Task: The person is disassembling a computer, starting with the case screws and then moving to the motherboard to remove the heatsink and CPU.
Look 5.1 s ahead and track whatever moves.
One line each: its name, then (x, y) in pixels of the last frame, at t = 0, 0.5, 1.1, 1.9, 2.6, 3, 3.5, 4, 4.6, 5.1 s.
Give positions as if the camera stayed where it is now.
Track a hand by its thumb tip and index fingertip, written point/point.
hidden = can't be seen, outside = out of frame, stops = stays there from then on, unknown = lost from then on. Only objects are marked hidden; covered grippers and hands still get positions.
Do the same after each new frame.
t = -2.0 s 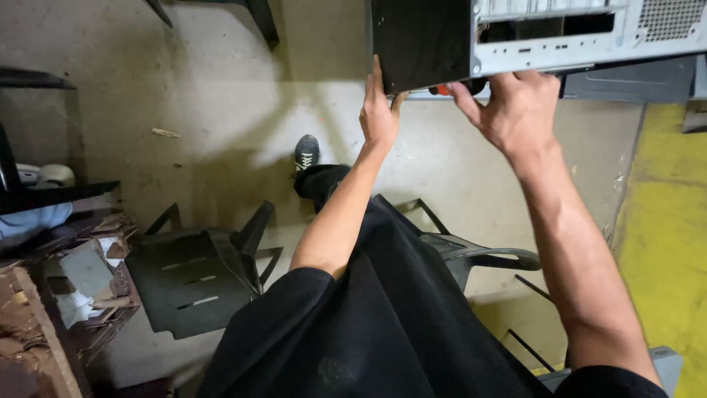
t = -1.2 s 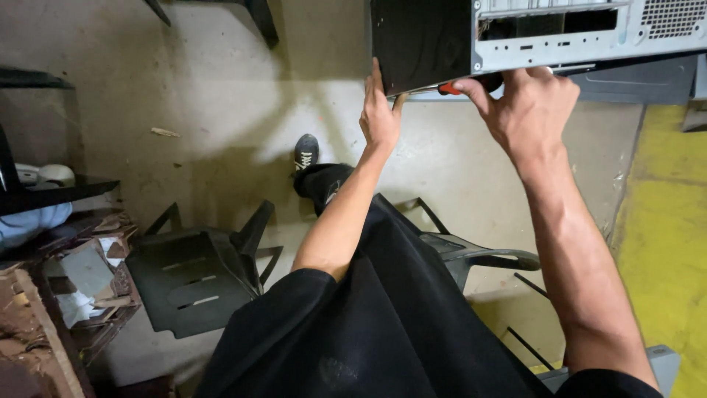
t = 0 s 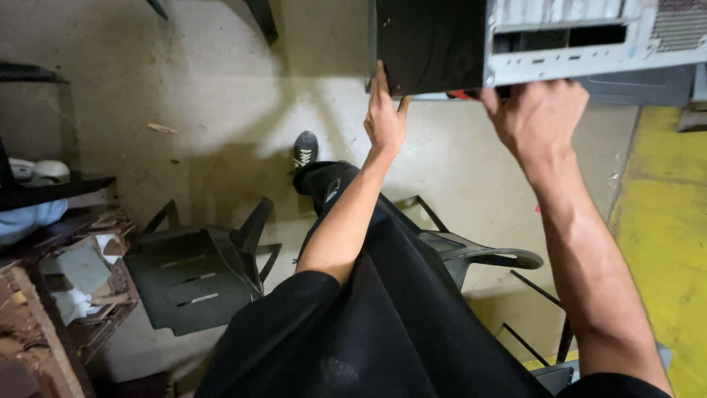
open computer case: (539, 40) (544, 36) (543, 35) (542, 40) (538, 45) (544, 37) (545, 29) stops
right hand: (480, 70)/(522, 101) (479, 90)/(483, 76) (481, 97)/(485, 79) (461, 91)/(509, 107) (447, 97)/(505, 116) (478, 96)/(484, 83) (479, 96)/(480, 76) (468, 101)/(480, 68) (466, 110)/(480, 78) (458, 114)/(489, 84)

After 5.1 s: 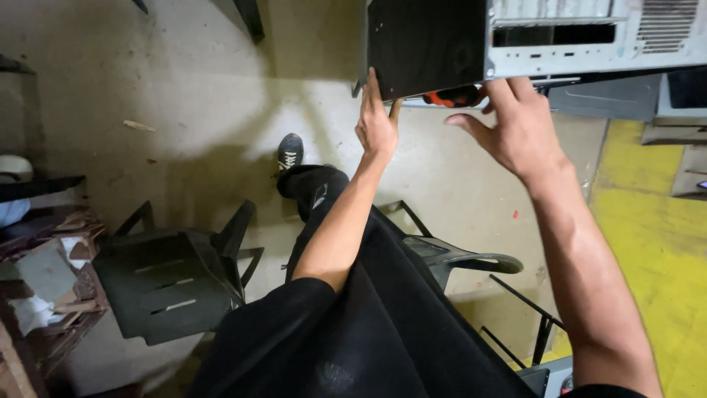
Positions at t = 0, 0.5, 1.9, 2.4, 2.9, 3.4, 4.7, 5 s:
orange and black screwdriver: (440, 98) (440, 100) (487, 111) (438, 194) (339, 180) (325, 149) outside outside
open computer case: (534, 38) (528, 52) (521, 34) outside stops
left hand: (400, 96)/(371, 72) (400, 99)/(372, 72) (400, 110)/(370, 70) (379, 121)/(363, 76) (189, 39)/(180, 31) outside outside outside
right hand: (450, 121)/(480, 93) (440, 99)/(504, 128) (508, 116)/(531, 110) (446, 184)/(433, 189) (347, 178)/(344, 196) (308, 143)/(324, 152) outside outside

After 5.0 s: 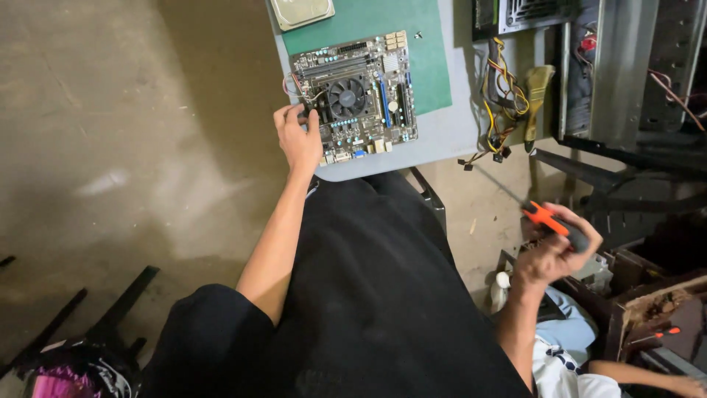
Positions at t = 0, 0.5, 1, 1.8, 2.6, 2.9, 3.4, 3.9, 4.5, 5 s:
orange and black screwdriver: (541, 216) (470, 93) (428, 63) (424, 57) (423, 57) (422, 57) (421, 53) (392, 52) stops
motherboard with cooling fan: (353, 99) (357, 92) (358, 83) (357, 95) stops
left hand: (312, 111)/(304, 107) (317, 110)/(304, 104) (371, 120)/(358, 50) (353, 114)/(357, 61) (353, 106)/(358, 58) (353, 108)/(357, 58) (367, 128)/(345, 36) (379, 64)/(383, 63) (397, 74)/(407, 22) (400, 58)/(381, 55)
right hand: (561, 242)/(571, 220) (472, 98)/(482, 84) (428, 66)/(441, 59) (428, 56)/(439, 54) (425, 60)/(436, 55) (421, 60)/(434, 57) (423, 53)/(433, 47) (380, 48)/(413, 25) (418, 57)/(400, 41) (381, 45)/(408, 30)

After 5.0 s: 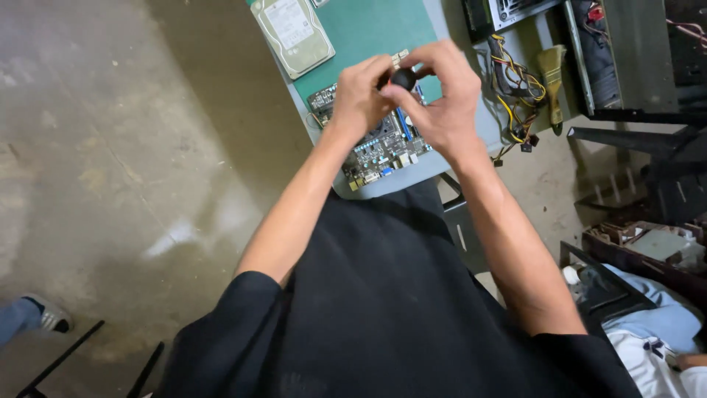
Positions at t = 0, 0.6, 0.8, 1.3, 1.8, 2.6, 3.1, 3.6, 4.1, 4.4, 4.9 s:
orange and black screwdriver: (399, 81) (399, 83) (403, 81) (402, 84) (395, 82) (391, 73) (376, 88) (328, 60) (308, 67) (306, 76) (302, 85)
left hand: (404, 85)/(386, 87) (404, 90)/(408, 65) (414, 103)/(406, 24) (400, 105)/(410, 37) (387, 93)/(392, 85) (415, 80)/(379, 78) (411, 85)/(378, 87) (364, 41)/(341, 50) (345, 45)/(323, 55) (339, 55)/(317, 65) (335, 65)/(313, 74)
right hand: (383, 82)/(404, 64) (390, 92)/(401, 66) (416, 78)/(411, 60) (399, 81)/(418, 64) (392, 94)/(399, 67) (386, 83)/(415, 43) (408, 94)/(394, 93) (378, 100)/(382, 102) (381, 96)/(380, 98) stops

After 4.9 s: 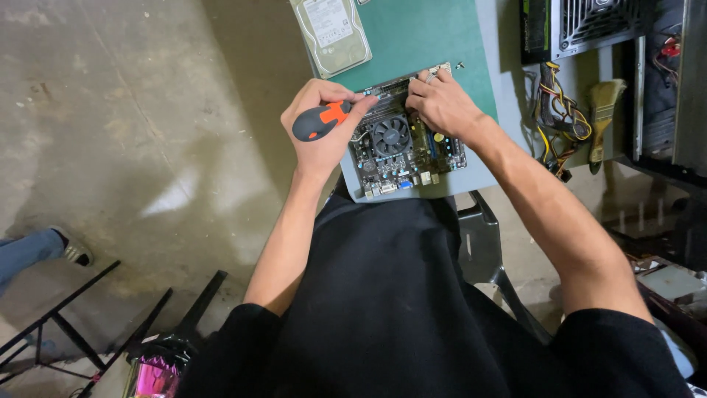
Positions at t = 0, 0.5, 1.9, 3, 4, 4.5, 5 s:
orange and black screwdriver: (335, 113) (335, 117) (338, 124) (334, 126) (331, 128) (327, 135) (320, 146)
left hand: (373, 95)/(348, 104) (372, 99)/(350, 110) (374, 107)/(356, 116) (373, 110)/(351, 118) (368, 111)/(348, 120) (363, 121)/(341, 123) (354, 131)/(333, 135)

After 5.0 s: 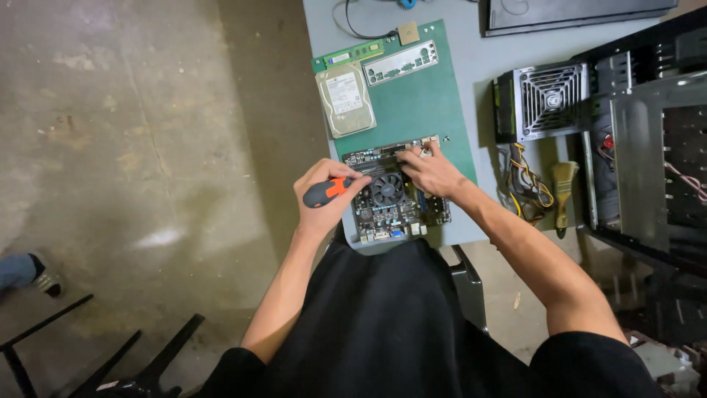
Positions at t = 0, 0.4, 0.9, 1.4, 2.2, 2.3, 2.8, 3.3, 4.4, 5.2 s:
orange and black screwdriver: (337, 187) (337, 197) (338, 204) (340, 205) (434, 110) (466, 95) (461, 114) (504, 169) (473, 206) (445, 208)
small dark screw: hidden hidden hidden hidden (466, 158) hidden hidden hidden (462, 184) (462, 184)
left hand: (365, 178)/(349, 179) (366, 185)/(349, 188) (364, 190)/(349, 193) (365, 194)/(350, 197) (457, 114)/(442, 106) (468, 108)/(459, 102) (449, 115)/(460, 109) (497, 175)/(516, 164) (393, 204)/(402, 163) (419, 210)/(421, 180)
right hand: (408, 171)/(408, 171) (409, 169)/(410, 171) (408, 169)/(409, 169) (408, 172)/(409, 170) (462, 161)/(467, 149) (463, 163)/(462, 158) (465, 173)/(474, 167) (516, 169)/(523, 160) (479, 207)/(493, 203) (436, 210)/(457, 206)

